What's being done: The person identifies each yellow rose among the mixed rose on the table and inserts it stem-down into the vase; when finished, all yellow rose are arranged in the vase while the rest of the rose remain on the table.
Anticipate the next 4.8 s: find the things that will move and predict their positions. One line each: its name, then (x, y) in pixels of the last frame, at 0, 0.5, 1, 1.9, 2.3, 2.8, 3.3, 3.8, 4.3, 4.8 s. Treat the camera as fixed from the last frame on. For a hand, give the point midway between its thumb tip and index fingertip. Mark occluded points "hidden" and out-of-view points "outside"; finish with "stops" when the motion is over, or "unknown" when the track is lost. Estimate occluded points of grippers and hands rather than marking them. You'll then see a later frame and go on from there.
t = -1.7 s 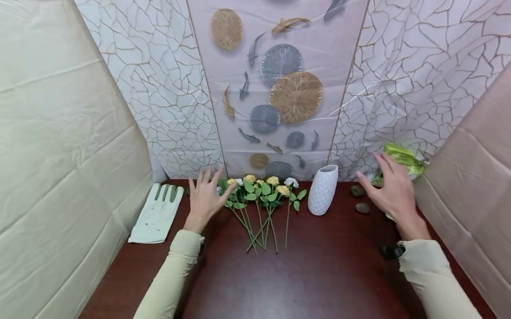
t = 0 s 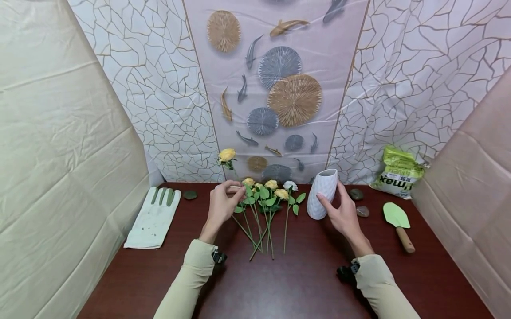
yellow rose: (227, 155) (233, 137) (245, 129) (295, 134) (312, 137) (327, 150) (319, 151) stops
left hand: (250, 187) (266, 165) (288, 150) (320, 160) (325, 166) (326, 169) (296, 176) (263, 195) (261, 208) (262, 205)

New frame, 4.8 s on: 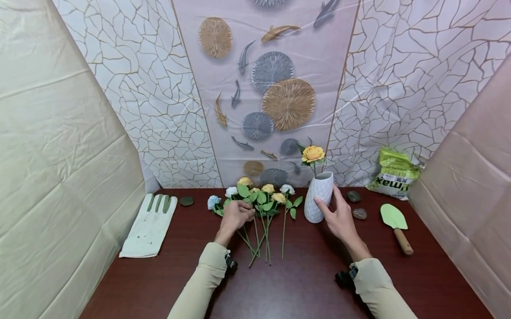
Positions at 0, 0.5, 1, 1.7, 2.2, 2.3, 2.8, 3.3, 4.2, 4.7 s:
yellow rose: (244, 182) (240, 166) (239, 151) (247, 136) (249, 132) (250, 132) (242, 135) (252, 129) (278, 140) (301, 140)
left hand: (259, 209) (256, 195) (261, 182) (282, 164) (290, 156) (291, 155) (284, 155) (289, 153) (309, 166) (320, 171)

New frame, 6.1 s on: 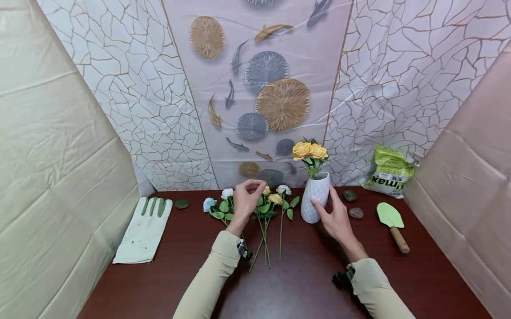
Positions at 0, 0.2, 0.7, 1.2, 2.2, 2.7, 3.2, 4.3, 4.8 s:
yellow rose: (249, 195) (249, 195) (249, 195) (249, 196) (235, 155) (228, 144) (241, 141) (266, 138) (288, 139)
left hand: (270, 182) (260, 195) (260, 214) (265, 219) (267, 176) (263, 157) (279, 158) (297, 162) (309, 170)

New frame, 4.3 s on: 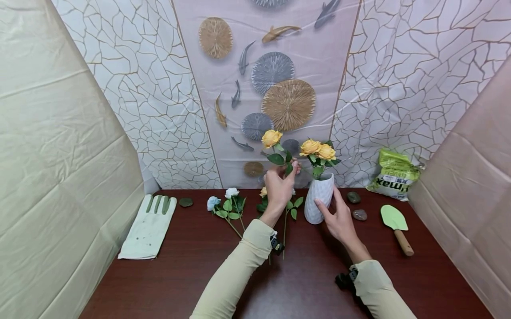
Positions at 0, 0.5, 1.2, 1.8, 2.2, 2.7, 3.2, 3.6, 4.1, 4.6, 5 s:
yellow rose: (271, 138) (294, 140) (310, 148) (315, 147) stops
yellow rose: (264, 191) (264, 191) (264, 191) (264, 191) (264, 191) (268, 192) (268, 192) (266, 183) (261, 175) (253, 174) (247, 161)
left hand: (302, 162) (314, 171) (309, 186) (285, 189) (274, 207) (274, 211) (277, 214) (276, 206) (272, 199) (269, 196) (268, 184)

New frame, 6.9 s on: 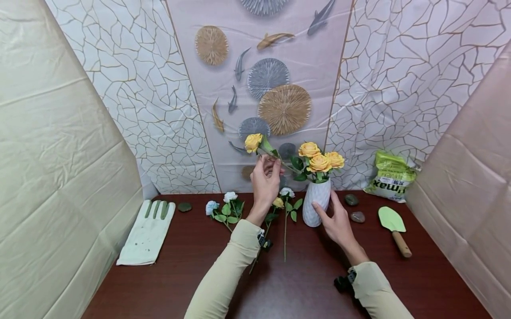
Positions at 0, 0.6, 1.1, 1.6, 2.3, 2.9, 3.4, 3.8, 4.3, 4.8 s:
yellow rose: (253, 143) (278, 138) (292, 145) (303, 149) (303, 154) stops
yellow rose: (278, 203) (278, 203) (278, 203) (278, 203) (278, 203) (278, 203) (275, 201) (278, 197) (274, 171) (263, 148)
left hand: (283, 159) (299, 159) (311, 169) (316, 174) (299, 182) (272, 211) (273, 231) (274, 230) (278, 209) (280, 183)

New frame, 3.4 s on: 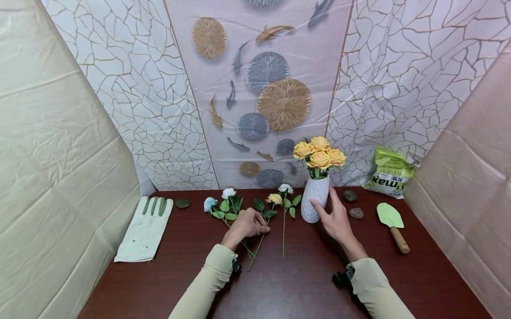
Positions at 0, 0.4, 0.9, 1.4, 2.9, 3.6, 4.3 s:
yellow rose: (275, 198) (277, 195) (273, 168) (262, 145) (262, 124) (269, 138) (287, 142)
left hand: (272, 228) (273, 227) (277, 206) (279, 180) (293, 155) (301, 164) (312, 172)

